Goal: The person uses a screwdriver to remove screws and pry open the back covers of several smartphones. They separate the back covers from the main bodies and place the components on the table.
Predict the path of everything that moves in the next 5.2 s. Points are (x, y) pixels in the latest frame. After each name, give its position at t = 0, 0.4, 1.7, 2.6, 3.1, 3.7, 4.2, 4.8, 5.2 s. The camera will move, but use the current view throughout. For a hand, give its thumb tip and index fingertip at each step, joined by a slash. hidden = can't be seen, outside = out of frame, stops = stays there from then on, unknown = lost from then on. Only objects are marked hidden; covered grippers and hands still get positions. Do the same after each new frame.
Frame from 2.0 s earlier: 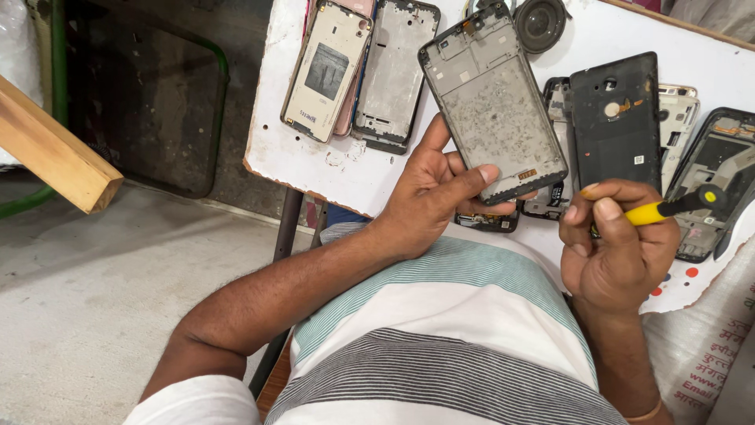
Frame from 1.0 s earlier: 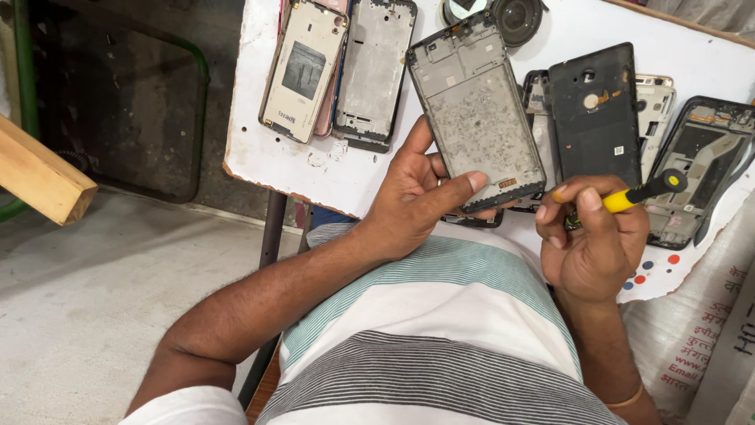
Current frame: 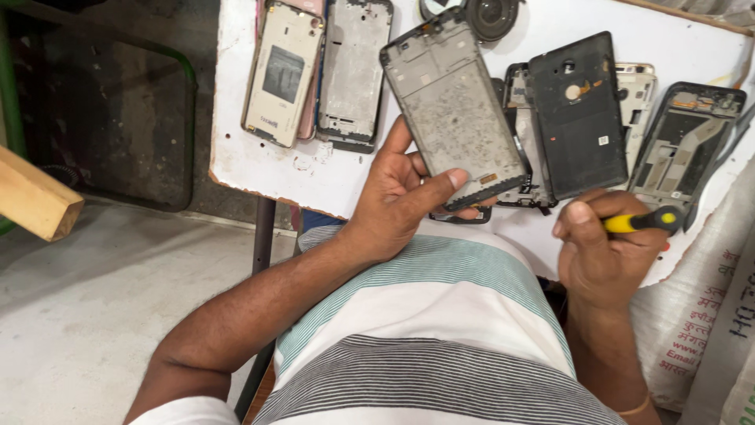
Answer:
phone display with grey metal backing: (454, 109) (470, 117) (466, 118) (437, 242) (456, 236) (483, 117) (513, 141) (518, 143) (520, 144)
yellow and black screwdriver: (622, 223) (681, 247) (584, 267) (575, 264) (594, 261) (619, 231) (578, 227) (572, 232) (570, 231)
left hand: (459, 176)/(448, 109) (478, 192)/(467, 118) (469, 183)/(459, 117) (455, 249)/(431, 237) (476, 229)/(481, 214) (478, 184)/(491, 178) (483, 197)/(492, 189) (465, 163)/(487, 172) (468, 169)/(484, 183)
right hand: (577, 206)/(579, 224) (695, 246)/(629, 231) (549, 222)/(544, 208) (515, 245)/(558, 227) (543, 235)/(580, 220) (592, 206)/(606, 188) (541, 205)/(539, 196) (530, 214)/(533, 202) (529, 215)/(532, 202)

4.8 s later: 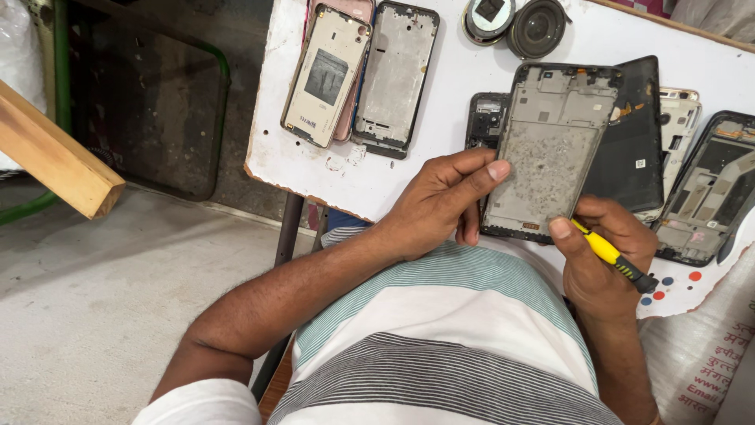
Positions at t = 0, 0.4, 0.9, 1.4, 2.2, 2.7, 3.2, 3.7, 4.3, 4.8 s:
phone display with grey metal backing: (551, 152) (553, 153) (565, 174) (559, 177) (565, 177) (562, 177) (554, 179) (510, 195) (512, 164) (459, 187)
yellow and black screwdriver: (599, 244) (597, 244) (607, 248) (607, 247) (614, 247) (617, 243) (608, 241) (570, 245) (563, 215) (530, 231)
left hand: (498, 168)/(517, 179) (500, 174)/(513, 189) (512, 196)/(514, 206) (508, 199)/(504, 212) (502, 200)/(513, 204) (458, 153)/(463, 120) (321, 129)/(314, 121) (313, 109)/(310, 106) (231, 284)/(268, 260) (313, 255)/(315, 230)
right hand: (557, 224)/(560, 213) (555, 225)/(559, 212) (578, 221)/(565, 227) (573, 220)/(566, 238) (579, 214)/(578, 242) (583, 207)/(575, 226) (576, 209)/(564, 212) (535, 224)/(533, 232) (525, 183)/(537, 185) (493, 205)/(508, 199)

